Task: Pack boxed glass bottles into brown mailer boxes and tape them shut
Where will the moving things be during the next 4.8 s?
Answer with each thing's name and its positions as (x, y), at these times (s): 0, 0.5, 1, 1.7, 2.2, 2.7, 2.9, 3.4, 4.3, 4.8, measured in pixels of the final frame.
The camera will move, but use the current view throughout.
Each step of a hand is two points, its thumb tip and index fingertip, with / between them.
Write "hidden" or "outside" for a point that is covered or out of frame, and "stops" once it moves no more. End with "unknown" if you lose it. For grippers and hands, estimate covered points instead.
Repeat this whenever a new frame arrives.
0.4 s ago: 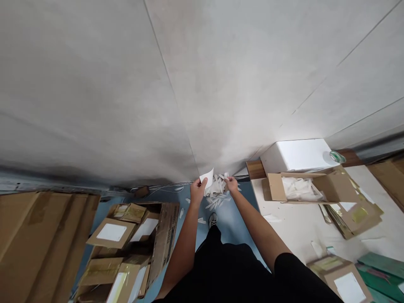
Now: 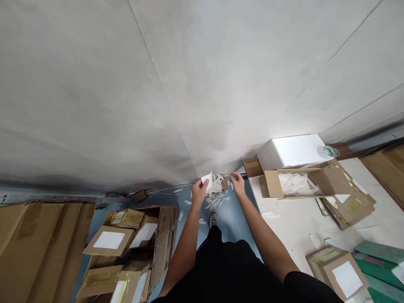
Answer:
white shipping label: (207, 180) (270, 188) (363, 250) (358, 279) (338, 257) (334, 256) (334, 257) (337, 259) hidden hidden
small taped brown mailer box: (338, 271) (338, 271) (338, 271) (338, 271) (338, 271) (338, 271) (338, 271) (338, 260) (327, 239) (338, 241)
left hand: (209, 179)/(209, 179) (266, 194)/(261, 182) (352, 268)/(341, 233) (349, 273)/(346, 268) (327, 250)/(328, 249) (323, 248)/(324, 248) (324, 248)/(323, 247) (327, 262)/(333, 253) (317, 242)/(315, 229) (328, 243)/(319, 226)
right hand: (231, 176)/(232, 174) (276, 195)/(267, 198) (366, 266)/(358, 265) (355, 287)/(360, 288) (337, 266)/(342, 266) (332, 263)/(335, 262) (332, 263)/(336, 263) (336, 275)/(339, 272) (321, 253)/(323, 250) (343, 259)/(340, 251)

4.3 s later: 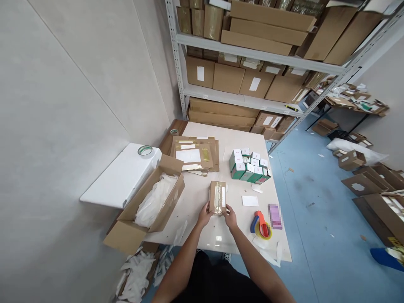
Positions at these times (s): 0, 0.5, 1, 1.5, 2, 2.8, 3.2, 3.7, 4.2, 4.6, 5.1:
small taped brown mailer box: (218, 198) (214, 198) (209, 215) outside outside hidden hidden hidden hidden hidden hidden
left hand: (216, 210)/(211, 200) (213, 209)/(206, 201) (209, 231)/(198, 223) outside outside unknown
right hand: (224, 211)/(225, 204) (224, 207)/(223, 199) (225, 222)/(219, 211) outside outside unknown

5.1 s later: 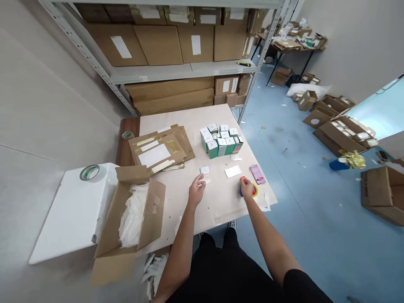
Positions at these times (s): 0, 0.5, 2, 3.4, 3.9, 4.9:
orange and blue tape dispenser: (249, 188) (248, 188) (257, 177) (95, 209) (73, 228) (65, 221)
left hand: (206, 182)/(203, 174) (210, 192)/(205, 186) (271, 183)/(270, 181) (20, 293)/outside (16, 293)/outside (185, 175)/(183, 166)
right hand: (241, 181)/(242, 180) (242, 189)/(244, 188) (257, 186)/(255, 178) (93, 223)/(92, 215) (81, 231)/(68, 225) (208, 172)/(209, 163)

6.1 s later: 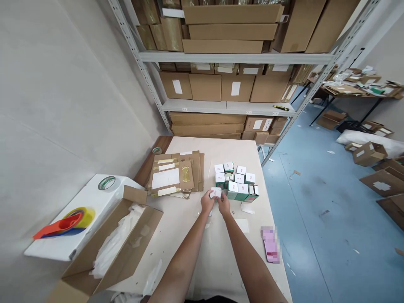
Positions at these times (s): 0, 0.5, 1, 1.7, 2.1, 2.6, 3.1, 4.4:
green and white product box: (216, 194) (203, 215) (192, 239) (192, 241) (192, 240) (190, 241) (192, 241) (187, 243)
left hand: (214, 196)/(214, 191) (200, 219)/(202, 212) (186, 243)/(191, 234) (189, 252)/(195, 235) (190, 228)/(192, 219) (192, 234)/(195, 227) (191, 253)/(193, 224) (187, 255)/(190, 223)
right hand: (217, 196)/(218, 192) (208, 216)/(208, 213) (196, 242)/(204, 234) (195, 254)/(202, 237) (194, 259)/(202, 236) (194, 247)/(197, 238) (202, 240)/(203, 232) (188, 228)/(201, 215)

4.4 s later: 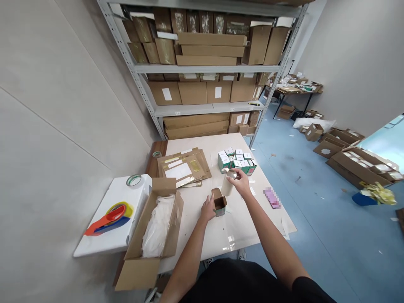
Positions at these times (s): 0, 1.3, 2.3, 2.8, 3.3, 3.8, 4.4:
frosted glass bottle with metal lid: (228, 183) (225, 175) (225, 176) (234, 180) (239, 179) (234, 179) (226, 180)
left hand: (221, 214)/(214, 194) (228, 169)/(208, 152) (230, 167)/(206, 151) (240, 174)/(213, 154) (247, 172)/(216, 154) (243, 173)/(214, 155) (231, 172)/(206, 155)
right hand: (228, 176)/(231, 169) (226, 188)/(226, 166) (229, 190)/(233, 164) (235, 195)/(241, 169) (241, 192)/(246, 168) (235, 193)/(241, 167) (226, 195)/(235, 168)

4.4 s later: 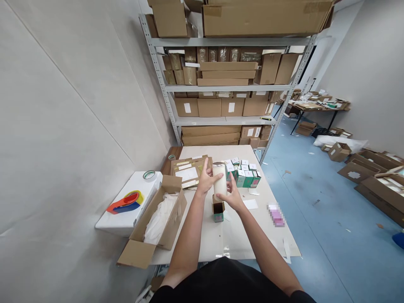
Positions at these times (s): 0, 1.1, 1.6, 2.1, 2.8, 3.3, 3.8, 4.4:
frosted glass bottle with metal lid: (220, 181) (216, 190) (215, 198) (218, 208) hidden hidden hidden hidden
left hand: (223, 174)/(206, 158) (217, 183)/(211, 173) (216, 198)/(214, 187) (219, 212)/(219, 201) (217, 210)/(216, 202) (215, 214)/(217, 207) (214, 214)/(217, 208) (219, 219)/(221, 208)
right hand: (217, 194)/(230, 172) (216, 203)/(222, 184) (222, 208)/(225, 211) (222, 210)/(225, 214) (222, 217)/(221, 210) (221, 216)/(223, 209) (223, 216)/(221, 211) (227, 221)/(223, 213)

